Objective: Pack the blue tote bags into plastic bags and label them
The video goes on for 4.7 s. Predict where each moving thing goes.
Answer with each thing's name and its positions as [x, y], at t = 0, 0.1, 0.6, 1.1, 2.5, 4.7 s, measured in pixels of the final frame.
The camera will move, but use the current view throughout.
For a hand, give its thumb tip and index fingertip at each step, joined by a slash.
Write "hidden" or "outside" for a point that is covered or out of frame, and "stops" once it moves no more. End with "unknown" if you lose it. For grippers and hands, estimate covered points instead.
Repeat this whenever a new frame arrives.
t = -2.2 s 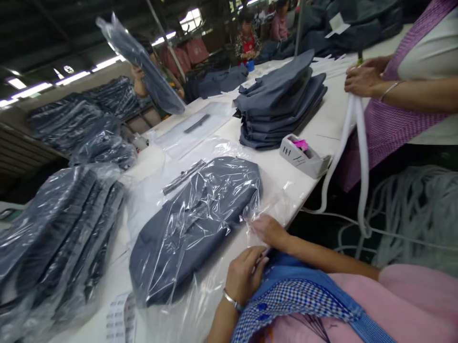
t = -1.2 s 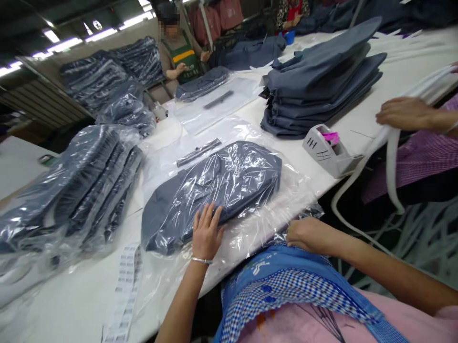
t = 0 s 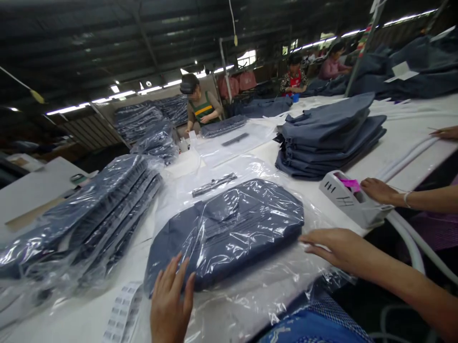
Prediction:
blue tote bag: [225, 232] [227, 231] [227, 219] [235, 217] [242, 224] [230, 232]
clear plastic bag: [235, 252] [237, 253] [236, 240] [247, 238] [252, 246] [241, 253]
left hand: [192, 275]/[189, 255] [191, 260]/[189, 242] [188, 280]/[184, 261] [201, 339]/[201, 321] [200, 304]/[202, 279] [258, 279]/[255, 264]
right hand: [306, 245]/[299, 240] [277, 227]/[268, 217] [281, 232]/[269, 213] [292, 294]/[279, 287] [293, 246]/[283, 232] [358, 259]/[340, 241]

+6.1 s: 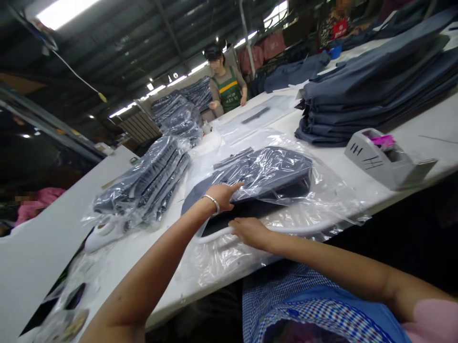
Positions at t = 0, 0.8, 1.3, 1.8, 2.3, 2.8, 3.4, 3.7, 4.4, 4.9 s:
blue tote bag: [250, 183] [244, 184] [242, 187] [242, 191] [242, 191] [246, 188] [237, 194] [228, 197] [234, 194] [237, 193]
clear plastic bag: [261, 202] [252, 207] [250, 207] [252, 206] [253, 209] [257, 207] [245, 212] [238, 216] [244, 213] [247, 210]
white foam strip: [261, 230] [238, 212] hidden hidden hidden hidden hidden hidden hidden hidden
left hand: [232, 207]/[243, 184] [230, 205]/[238, 185] [232, 208]/[237, 190] [239, 225]/[242, 212] [245, 238]/[248, 215] [217, 213]/[214, 201] [226, 232]/[220, 215] [225, 235]/[220, 216] [225, 238]/[220, 221] unknown
right hand: [232, 233]/[231, 228] [249, 210]/[243, 206] [249, 215]/[239, 207] [251, 226]/[248, 226] [254, 217]/[247, 211] [270, 206]/[264, 190] [306, 203]/[302, 178] [336, 202]/[333, 178] [319, 243]/[303, 220] [299, 237]/[288, 237]

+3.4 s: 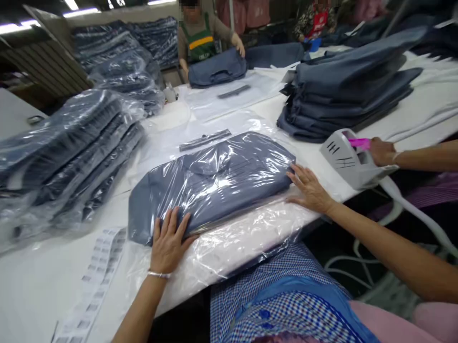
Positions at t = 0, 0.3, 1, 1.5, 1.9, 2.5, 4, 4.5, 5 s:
blue tote bag: [213, 186] [201, 190] [209, 185] [213, 184] [215, 183] [229, 179] hidden hidden [237, 176]
clear plastic bag: [222, 208] [214, 214] [220, 211] [226, 208] [219, 192] [231, 186] [238, 176] stops
right hand: [286, 198]/[287, 172] [315, 199]/[318, 175] [297, 240]/[285, 217] [284, 238]/[272, 239] [248, 185]/[243, 187] [240, 181]/[245, 183] unknown

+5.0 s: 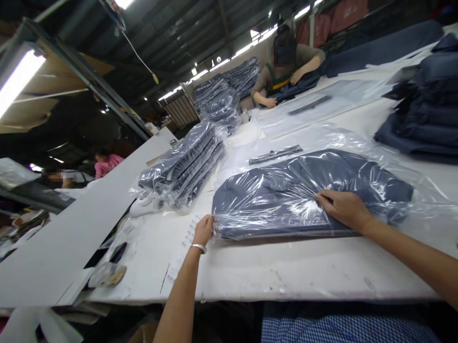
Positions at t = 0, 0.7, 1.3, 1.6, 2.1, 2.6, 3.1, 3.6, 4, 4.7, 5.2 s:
blue tote bag: [308, 195] [304, 196] [280, 195] [271, 198] [265, 201] [266, 201] [270, 201] [274, 200] [277, 199] stops
clear plastic bag: [309, 197] [307, 200] [279, 200] [273, 203] [275, 204] [276, 206] [273, 202] [269, 204] [280, 205] [285, 203] [283, 202]
left hand: [213, 215]/[214, 224] [206, 212]/[203, 221] [247, 226]/[248, 214] stops
right hand: [317, 197]/[322, 202] [315, 198]/[321, 202] [315, 197]/[319, 203] [315, 198]/[324, 199] [453, 240]/[424, 194] outside outside outside [347, 192]/[346, 190] [346, 191]/[347, 192] [344, 191]/[348, 188]

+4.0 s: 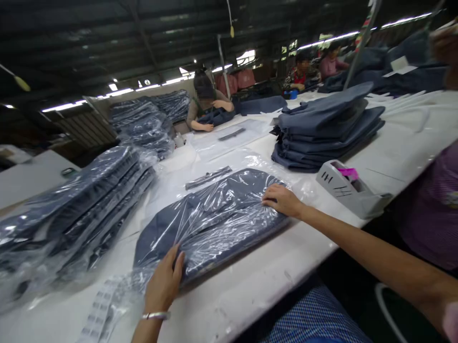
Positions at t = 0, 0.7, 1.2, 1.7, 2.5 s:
clear plastic bag: [216, 229] [221, 225] [219, 225] [222, 223] [224, 223]
left hand: [181, 255]/[179, 244] [175, 250]/[175, 254] [178, 246]/[178, 250] [178, 245]/[178, 251] [202, 262]/[200, 248]

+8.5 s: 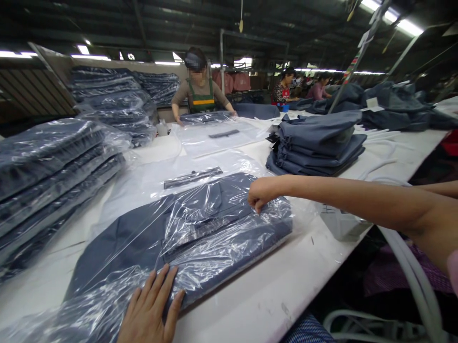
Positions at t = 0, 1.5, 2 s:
right hand: [259, 213]/[260, 209] [368, 212]/[362, 214] [368, 244]/[360, 246]

